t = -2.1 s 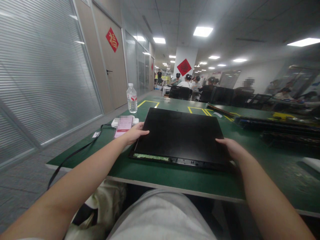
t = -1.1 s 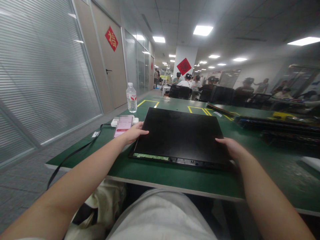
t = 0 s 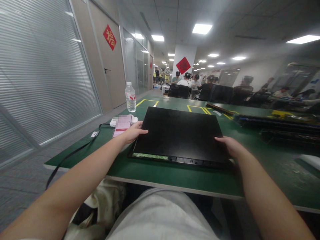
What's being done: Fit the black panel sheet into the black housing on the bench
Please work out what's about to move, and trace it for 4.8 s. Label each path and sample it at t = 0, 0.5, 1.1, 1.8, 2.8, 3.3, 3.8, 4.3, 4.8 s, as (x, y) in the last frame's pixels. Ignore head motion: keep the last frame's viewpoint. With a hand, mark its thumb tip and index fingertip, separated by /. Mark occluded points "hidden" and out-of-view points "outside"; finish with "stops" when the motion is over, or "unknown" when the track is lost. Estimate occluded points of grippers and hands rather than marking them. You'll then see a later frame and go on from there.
black panel sheet: (181, 132) (181, 132) (181, 131) (181, 132) (180, 130) (174, 131) (175, 132) (176, 133) (177, 133)
right hand: (213, 140)/(213, 139) (214, 140)/(212, 138) (214, 140)/(212, 139) (214, 140)/(212, 139) (217, 137)/(212, 134) (219, 135)/(218, 131) (217, 135)/(216, 133) (219, 135)/(219, 134) (219, 136)/(219, 135)

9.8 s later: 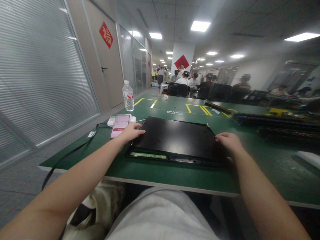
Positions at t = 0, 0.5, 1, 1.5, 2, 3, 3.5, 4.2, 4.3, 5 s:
left hand: (146, 132)/(145, 130) (146, 135)/(144, 133) (146, 135)/(143, 134) (149, 140)/(150, 131) (146, 152)/(155, 138) (144, 151)/(155, 137) (143, 133)/(144, 132) (137, 134)/(144, 132) stops
right hand: (218, 138)/(215, 138) (218, 138)/(215, 138) (217, 138)/(215, 138) (218, 138)/(215, 139) (218, 139)/(215, 139) (218, 139)/(215, 139) (218, 138)/(215, 138) (219, 145)/(214, 141) stops

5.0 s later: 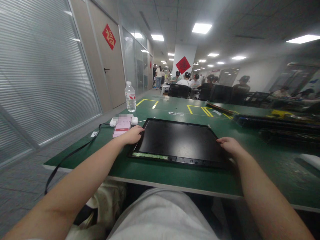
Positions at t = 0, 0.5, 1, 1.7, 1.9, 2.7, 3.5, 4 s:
left hand: (140, 135)/(146, 132) (141, 136)/(148, 130) (139, 138)/(147, 129) (141, 133)/(145, 121) (142, 131)/(144, 121) (145, 127)/(143, 120) (147, 133)/(146, 128) (150, 127)/(149, 122)

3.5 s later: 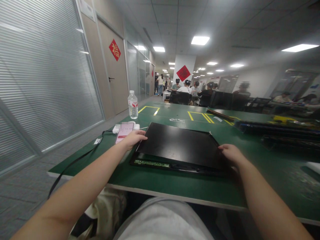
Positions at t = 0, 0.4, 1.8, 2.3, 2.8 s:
left hand: (148, 139)/(148, 135) (152, 134)/(151, 129) (149, 131)/(147, 129) (150, 144)/(151, 139) (149, 143)/(151, 140)

